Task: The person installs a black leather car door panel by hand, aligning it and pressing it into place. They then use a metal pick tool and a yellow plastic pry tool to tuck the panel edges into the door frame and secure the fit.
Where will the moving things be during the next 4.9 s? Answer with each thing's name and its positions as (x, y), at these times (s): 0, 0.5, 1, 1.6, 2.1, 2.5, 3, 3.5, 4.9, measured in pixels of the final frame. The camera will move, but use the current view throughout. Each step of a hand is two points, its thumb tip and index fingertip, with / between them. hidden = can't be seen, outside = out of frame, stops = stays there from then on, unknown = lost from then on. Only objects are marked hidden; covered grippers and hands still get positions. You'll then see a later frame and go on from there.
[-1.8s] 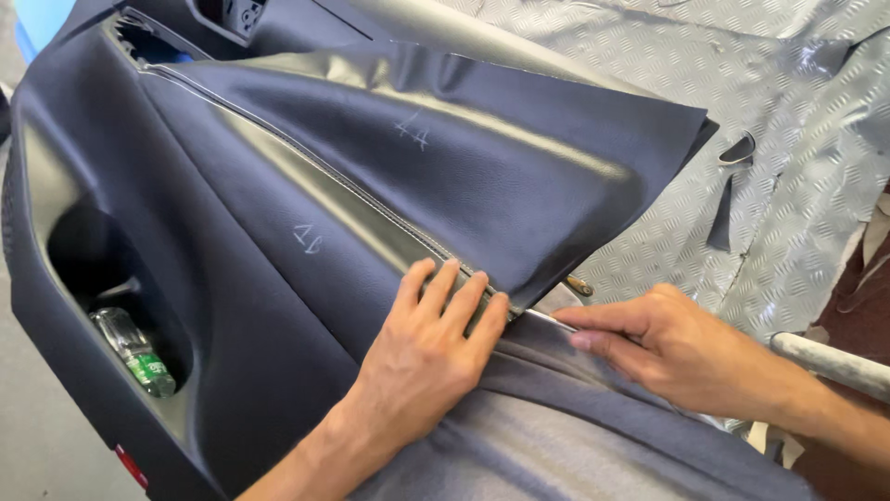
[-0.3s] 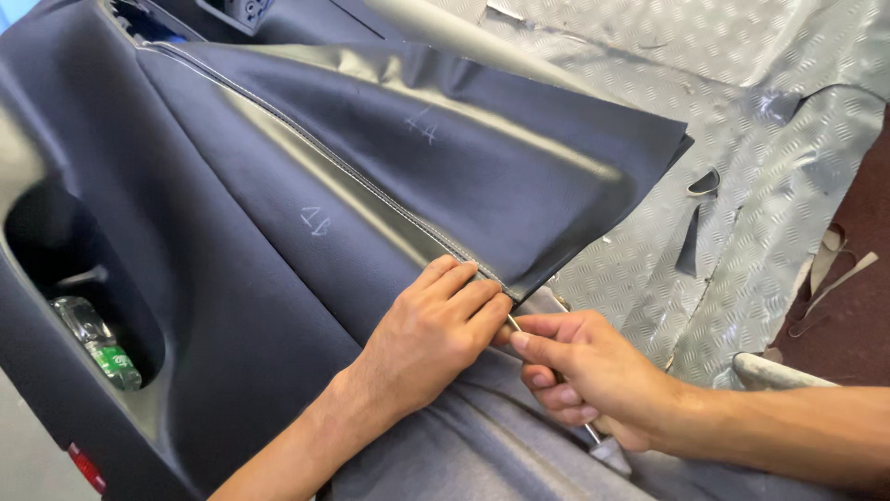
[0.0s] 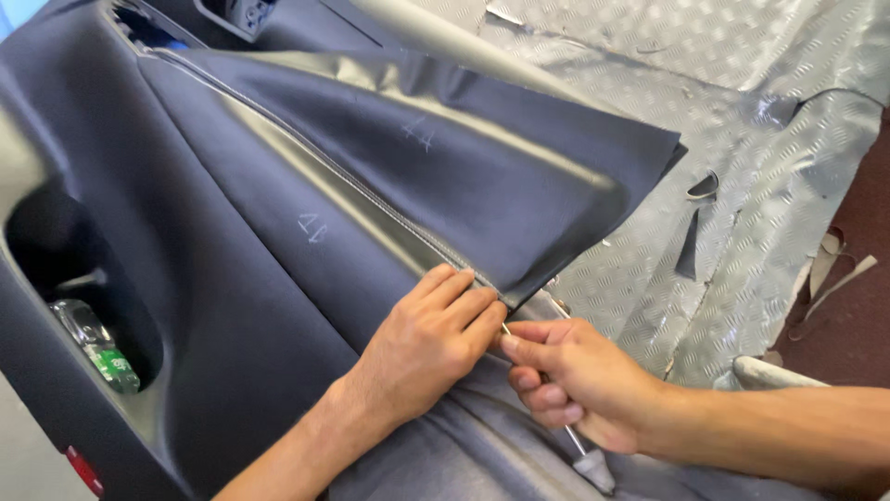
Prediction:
black leather car door panel: (303, 199) (315, 197) (322, 190) (363, 169) (378, 167) (394, 162) (397, 161) (389, 156) (389, 154)
metal pick tool: (545, 390) (531, 403) (525, 412) (513, 373) stops
left hand: (485, 337)/(494, 304) (476, 340)/(487, 302) (483, 344)/(491, 300) (486, 312)/(494, 286) (493, 304)/(497, 284) (493, 305)/(511, 285) (497, 300)/(514, 284) (497, 305)/(511, 284) (490, 311)/(506, 285)
right hand: (506, 337)/(502, 350) (517, 398)/(509, 419) (494, 379)/(497, 401) (556, 265)/(550, 268) (519, 335)/(505, 309) (522, 322)/(509, 303) (520, 322)/(510, 307) (498, 293)/(499, 285) (521, 277)/(529, 284)

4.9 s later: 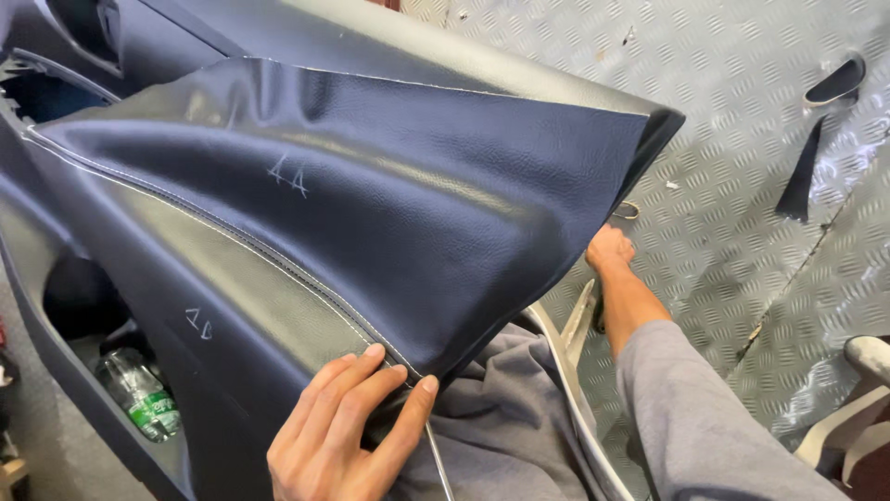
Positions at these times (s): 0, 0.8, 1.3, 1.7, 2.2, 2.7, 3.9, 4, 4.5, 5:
black leather car door panel: (234, 253) (237, 261) (215, 285) (221, 279) (189, 292) (205, 303) (190, 357) (189, 358) (169, 382) (167, 386)
metal pick tool: (442, 475) (442, 475) (442, 475) (442, 475) (442, 475) (442, 475) (462, 468) (460, 471) (486, 463) (474, 456)
yellow plastic pry tool: hidden hidden hidden hidden (576, 274) (606, 314) (493, 459) (492, 462) (508, 445) (493, 428)
left hand: (410, 410)/(429, 373) (410, 408)/(424, 391) (407, 421)/(408, 396) (399, 427)/(403, 398) (394, 428)/(390, 397) (423, 425)/(420, 393) (391, 411)/(381, 409) (391, 413)/(379, 408) (389, 467)/(403, 443) (371, 453)/(361, 431)
right hand: (580, 221)/(597, 225) (575, 222)/(591, 223) (560, 245)/(586, 217) (555, 240)/(570, 215) (566, 281)/(569, 272) (607, 348)/(586, 330) (487, 478)/(489, 456) (487, 482)/(487, 459) (515, 467)/(508, 457) (495, 449)/(483, 425)

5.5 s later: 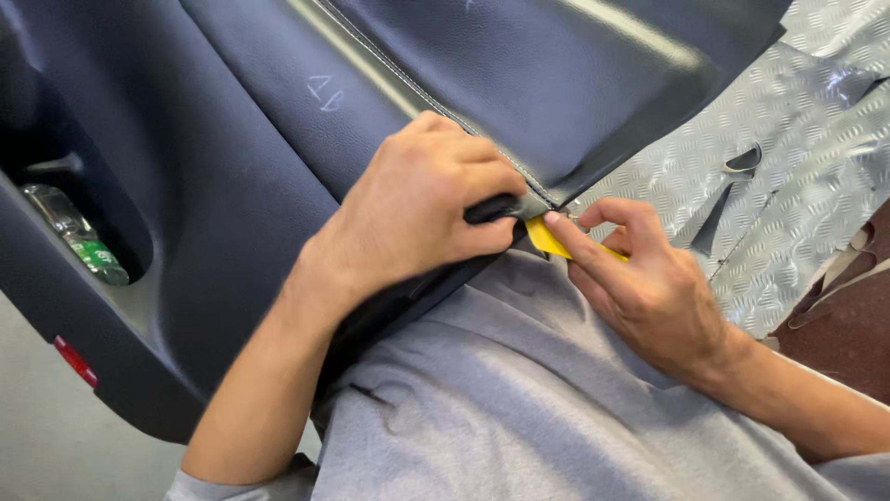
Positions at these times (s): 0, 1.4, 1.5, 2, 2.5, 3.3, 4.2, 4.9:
black leather car door panel: (327, 70) (368, 47) (372, 51) (373, 47) (378, 47) (390, 39) (377, 42) (375, 46)
metal pick tool: (616, 253) (699, 316) (680, 317) (665, 309) (729, 331) (682, 299) (648, 267) (650, 256)
yellow plastic pry tool: (563, 242) (568, 243) (560, 244) (553, 243) (585, 250) (585, 242) (567, 242) (570, 236)
left hand: (509, 221)/(516, 191) (533, 238)/(528, 230) (530, 241)/(527, 232) (540, 245)/(531, 225) (541, 213)/(544, 204) (549, 240)/(562, 196) (536, 246)/(556, 196) (531, 239)/(551, 182)
right hand: (570, 265)/(554, 217) (614, 285)/(589, 259) (597, 272)/(576, 269) (606, 264)/(586, 241) (701, 260)/(644, 242) (634, 300)/(604, 241) (575, 266)/(565, 251) (588, 244)/(571, 246)

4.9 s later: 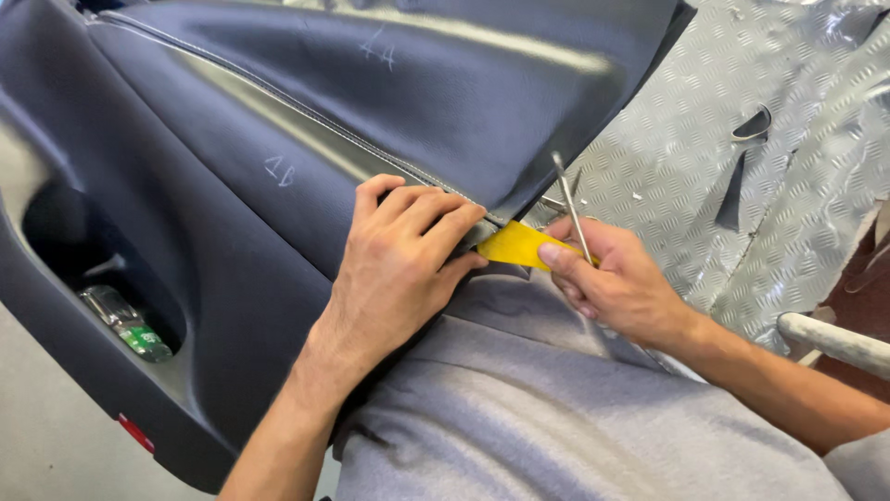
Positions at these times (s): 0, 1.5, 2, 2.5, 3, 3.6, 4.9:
black leather car door panel: (288, 139) (281, 144) (287, 136) (281, 138) (272, 148) (262, 159) (274, 145)
metal pick tool: (590, 257) (600, 250) (609, 277) (585, 282) (572, 277) (568, 282) (574, 288)
left hand: (479, 265)/(477, 211) (488, 231)/(480, 214) (478, 241)/(486, 225) (471, 243)/(482, 226) (407, 183)/(394, 153) (362, 147)/(358, 158) (485, 249)/(476, 210)
right hand: (546, 252)/(534, 256) (568, 239)/(540, 223) (598, 297)/(573, 239) (587, 293)/(539, 239) (570, 301)/(522, 241) (561, 297)/(513, 243) (571, 299)/(533, 249)

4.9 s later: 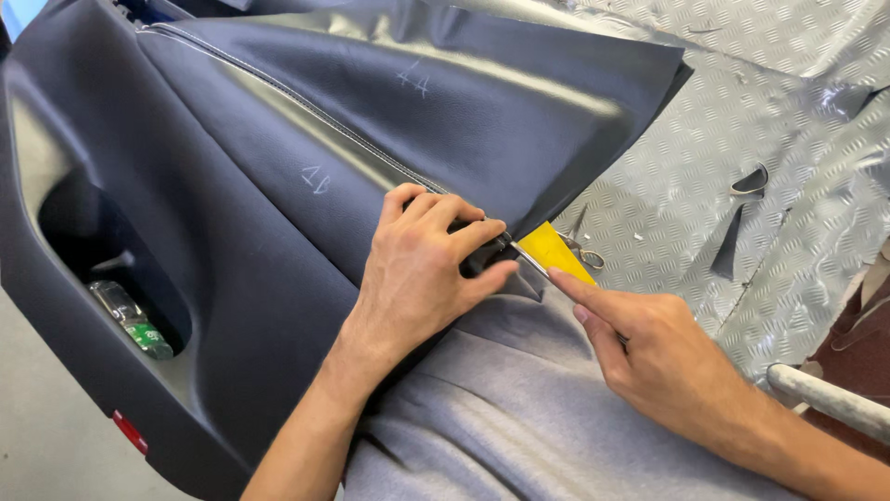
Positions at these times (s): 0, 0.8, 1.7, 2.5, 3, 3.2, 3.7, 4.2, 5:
metal pick tool: (584, 306) (579, 304) (573, 305) (568, 239) (591, 222) (601, 219) (604, 218) (611, 185) (606, 288)
yellow plastic pry tool: (553, 255) (553, 255) (553, 255) (535, 243) (545, 245) (545, 245) (547, 241) (558, 228) (572, 224)
left hand: (503, 264)/(497, 228) (497, 245)/(494, 229) (487, 256)/(494, 240) (486, 255)/(501, 213) (483, 252)/(493, 211) (485, 253)/(495, 214) (493, 271)/(495, 236) (491, 268)/(492, 236) (496, 259)/(504, 241)
right hand: (581, 316)/(547, 268) (583, 320)/(546, 270) (573, 329)/(540, 274) (534, 253)/(546, 229) (548, 242)/(573, 218) (550, 244)/(584, 225) (555, 233)/(588, 220) (564, 207)/(594, 189) (611, 304)/(594, 274)

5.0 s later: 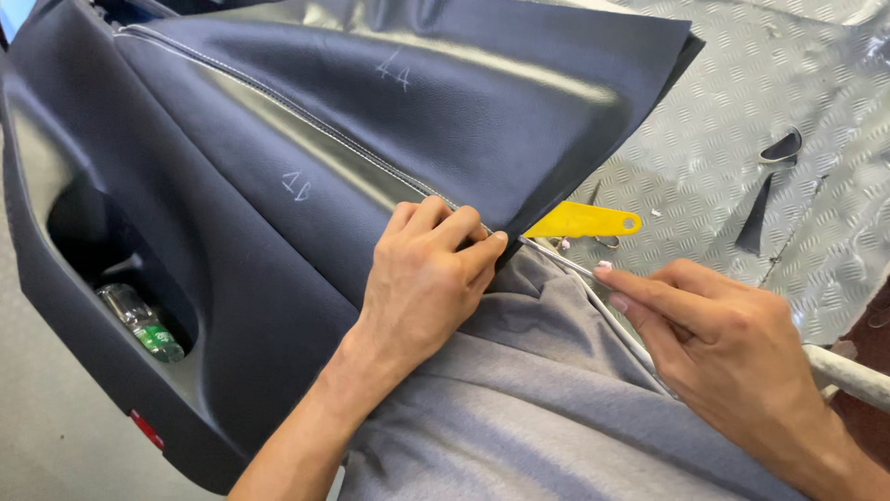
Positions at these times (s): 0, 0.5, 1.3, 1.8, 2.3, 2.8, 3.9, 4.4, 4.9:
black leather car door panel: (302, 153) (299, 155) (302, 156) (296, 156) (290, 163) (289, 160) (296, 146) (291, 177) (294, 175)
metal pick tool: (612, 287) (592, 290) (581, 289) (573, 295) (611, 314) (591, 199) (624, 250) (621, 242) (635, 225)
yellow plastic pry tool: (578, 221) (578, 221) (578, 221) (578, 221) (578, 221) (563, 225) (600, 252) (588, 254) (598, 239)
left hand: (494, 258)/(501, 239) (495, 258)/(500, 237) (490, 274)/(490, 226) (488, 263)/(486, 223) (485, 246)/(480, 227) (483, 248)/(477, 227) (483, 257)/(485, 231) (493, 282)/(488, 253) (492, 279)/(485, 255)
right hand: (617, 303)/(598, 272) (597, 302)/(583, 278) (579, 295)/(556, 269) (567, 301)/(551, 273) (611, 318)/(588, 278) (569, 225)/(580, 199) (610, 280)/(594, 256) (595, 280)/(590, 253) (594, 251)/(600, 246)

